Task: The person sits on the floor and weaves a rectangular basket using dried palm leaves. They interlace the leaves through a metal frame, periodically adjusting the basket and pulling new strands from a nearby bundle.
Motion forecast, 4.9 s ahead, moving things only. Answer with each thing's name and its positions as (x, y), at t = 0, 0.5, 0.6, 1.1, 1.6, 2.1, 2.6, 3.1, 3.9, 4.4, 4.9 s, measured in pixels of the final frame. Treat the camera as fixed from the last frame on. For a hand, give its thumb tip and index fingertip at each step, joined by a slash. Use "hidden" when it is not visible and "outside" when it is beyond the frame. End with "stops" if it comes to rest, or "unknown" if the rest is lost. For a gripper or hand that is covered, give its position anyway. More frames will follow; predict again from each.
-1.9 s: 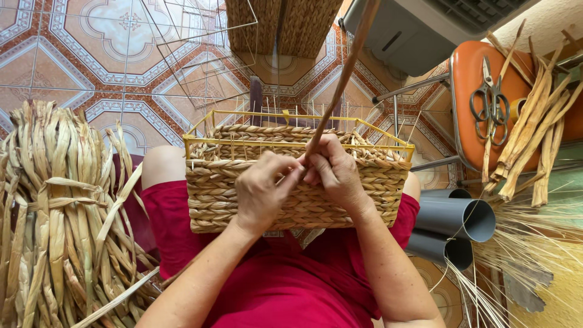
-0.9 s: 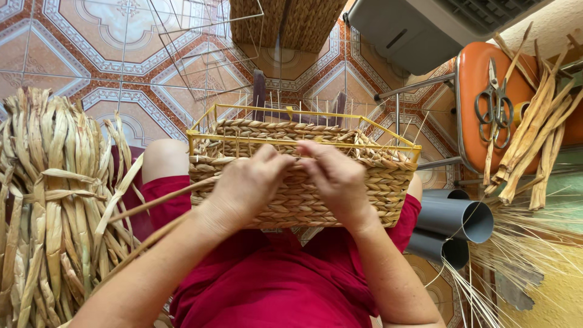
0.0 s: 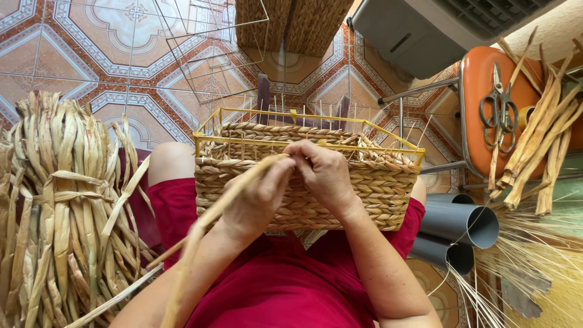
long dried palm strand: (196, 232) (130, 174) (111, 181) (85, 226) (156, 229) (140, 187) (69, 198) (357, 65) (77, 185) (89, 208) (92, 202)
short dried palm strand: (170, 251) (256, 188) (251, 191) (141, 160) (246, 83) (228, 186) (97, 174) (131, 228) (177, 229) (184, 219) (108, 177)
left hand: (290, 171)/(289, 158) (242, 179)/(235, 177) (235, 178)/(229, 172) (248, 162)/(250, 152) (278, 169)/(277, 165) (207, 178)/(208, 162) (218, 168)/(222, 155) (261, 163)/(252, 164) (183, 173)/(186, 170) (209, 142)/(209, 144) (211, 177)/(230, 163)
right hand: (292, 152)/(288, 147) (287, 154)/(285, 150) (287, 153)/(285, 147) (271, 166)/(270, 154) (284, 151)/(282, 145) (270, 152)/(274, 152) (253, 168)/(251, 155) (270, 152)/(268, 147) (253, 160)/(251, 156) (253, 158)/(252, 153) (250, 160)/(249, 148)

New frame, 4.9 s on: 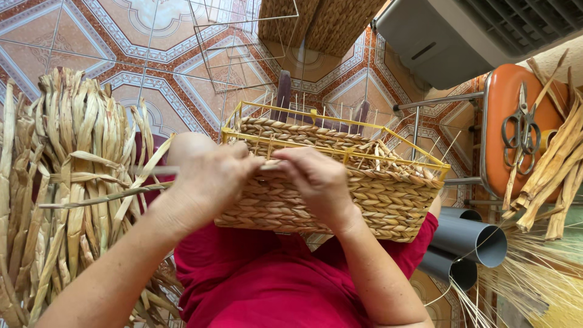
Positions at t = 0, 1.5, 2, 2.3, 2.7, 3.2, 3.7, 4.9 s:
long dried palm strand: (132, 190) (147, 262) (147, 262) (147, 262) (114, 288) (68, 322) (69, 320) (289, 70)
short dried palm strand: (164, 170) (146, 184) (146, 184) (146, 184) (146, 184) (177, 162) (179, 157) (174, 143)
thin tan palm strand: hidden (23, 227) outside outside (72, 225) (120, 207) (110, 209) (112, 212)
left hand: (239, 174)/(259, 162) (48, 167)/(32, 161) outside outside (254, 190)/(255, 174) (270, 172)/(268, 164) (268, 169)/(265, 163) (262, 155)/(264, 148)
right hand: (283, 162)/(283, 150) (328, 183)/(321, 172) (348, 196)/(342, 186) (340, 188)/(332, 180) (288, 167)/(288, 147) (288, 176)/(291, 172) (273, 171)/(276, 168) (277, 156)/(277, 149)

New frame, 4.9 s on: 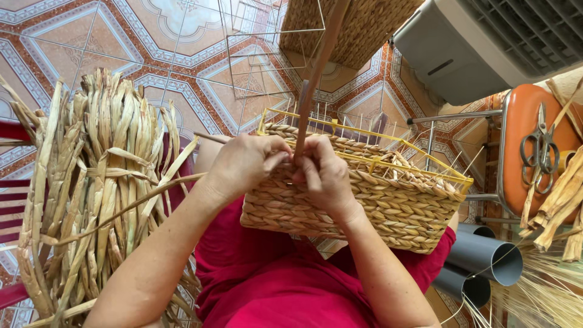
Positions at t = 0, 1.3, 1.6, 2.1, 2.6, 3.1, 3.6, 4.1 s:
long dried palm strand: (314, 77) (157, 150) (170, 153) (129, 184) (186, 114) (206, 166) (215, 221) (172, 265)
short dried palm strand: (214, 138) (269, 179) (199, 177) (247, 128) (280, 123) (227, 135) (250, 159) (140, 118)
thin tan palm strand: (141, 200) (147, 233) (156, 228) (144, 129) (194, 176) hidden hidden hidden
left hand: (284, 157)/(286, 149) (250, 172)/(235, 162) (265, 187)/(260, 163) (263, 165)/(248, 159) (277, 159)/(272, 154) (258, 175)/(264, 153) (242, 165)/(237, 149) (249, 156)/(243, 147)
right hand: (299, 158)/(299, 151) (288, 160)/(288, 155) (290, 156)/(293, 146) (272, 160)/(276, 153) (286, 157)/(286, 149) (268, 154)/(267, 149) (271, 154)/(276, 154) (259, 163)/(258, 148)

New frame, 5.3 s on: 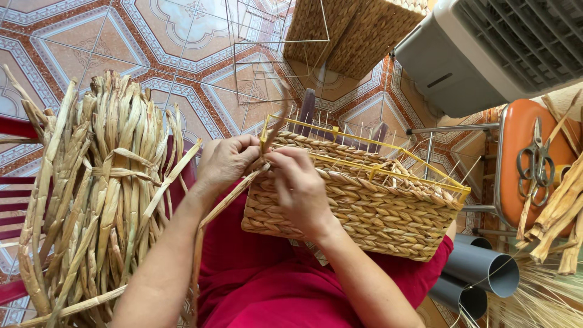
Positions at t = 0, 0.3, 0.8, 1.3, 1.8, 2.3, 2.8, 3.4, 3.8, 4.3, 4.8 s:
rectangular woven basket with yellow metal frame: (353, 192) (352, 191) (353, 190) (350, 188) (349, 190) (347, 191) (360, 197) (359, 229) (382, 246) (401, 264) (381, 244)
long dried palm strand: (202, 226) (203, 229) (203, 229) (205, 216) (119, 287) (164, 266) (186, 261) (329, 257) (362, 322) stops
short dried palm strand: (275, 128) (250, 145) (248, 149) (231, 170) (254, 168) (256, 165) hidden hidden hidden hidden hidden
thin tan palm strand: hidden hidden hidden (192, 135) (208, 134) (189, 140) (239, 164) (337, 210) (378, 322) outside outside
left hand: (258, 148)/(263, 153) (237, 149)/(246, 146) (243, 152)/(247, 146) (173, 132)/(171, 117) (256, 183)/(248, 154) (249, 166)/(248, 157) (260, 161)/(259, 162) (260, 160)/(260, 118) (324, 276)/(300, 227) (380, 291)/(396, 282) (454, 307)/(464, 282)
right hand: (280, 170)/(274, 157) (360, 186)/(353, 179) (316, 188)/(309, 178) (276, 140)/(277, 145) (268, 152)/(268, 142) (270, 156)/(269, 150) (262, 159)/(273, 156) (508, 249)/(534, 252) (465, 282)/(470, 271) (457, 298)/(471, 289) (451, 288)/(463, 284)

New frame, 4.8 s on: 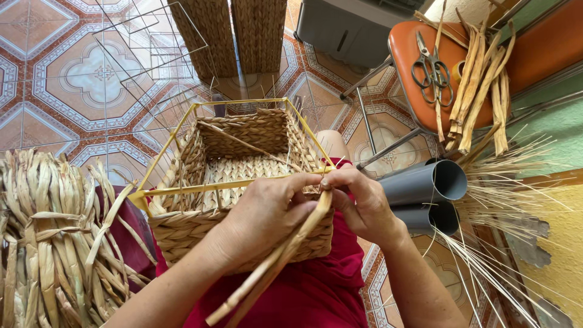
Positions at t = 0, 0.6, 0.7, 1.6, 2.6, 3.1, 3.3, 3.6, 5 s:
long dried palm strand: (278, 262) (300, 181) (96, 257) (288, 211) (259, 274) (135, 266) (145, 244) (191, 204) (261, 278)
thin tan palm strand: (255, 278) (296, 250) (287, 263) (188, 291) (286, 213) (284, 214) (284, 214) (283, 215) hidden
left hand: (317, 203)/(322, 181) (305, 276)/(284, 208) (258, 263)/(218, 214) (279, 220)/(291, 204) (247, 215)/(245, 197) (254, 212)/(258, 199) (278, 246)/(261, 230) (274, 232)/(277, 219) (286, 205)/(287, 192)
right hand: (330, 193)/(329, 183) (319, 187)/(314, 177) (314, 188)/(310, 179) (314, 209)/(309, 191) (306, 190)/(308, 186) (289, 214)/(284, 196) (295, 196)/(294, 186) (295, 194)/(298, 182) (288, 181)/(282, 182)

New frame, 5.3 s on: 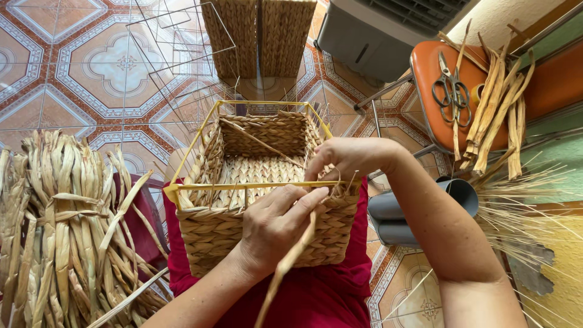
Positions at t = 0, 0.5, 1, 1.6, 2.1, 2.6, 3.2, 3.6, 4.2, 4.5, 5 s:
long dried palm strand: (284, 264) (306, 145) (221, 96) (184, 169) (345, 272) (395, 210) (396, 224) (364, 301) (362, 272) (363, 267) (372, 267)
thin tan palm strand: hidden (294, 241) (294, 241) (294, 241) (288, 258) (309, 219) (201, 232) hidden hidden hidden (337, 152)
left hand: (318, 207)/(322, 191) (296, 210)/(296, 189) (279, 204)/(297, 182) (282, 230)/(266, 228) outside/(333, 326) (316, 231)/(296, 227) (278, 209)/(276, 207) (290, 195)/(288, 191) (295, 202)/(296, 193) (302, 205)/(303, 201) (318, 201)/(313, 192)
right hand: (317, 193)/(304, 192) (328, 121)/(324, 126) (253, 127)/(251, 134) (327, 198)/(321, 188) (314, 241)/(311, 227) (385, 211)/(370, 209) (378, 227)/(357, 224) (337, 289)/(323, 277) (296, 193)/(291, 193) (308, 197)/(280, 184) (338, 182)/(313, 183)

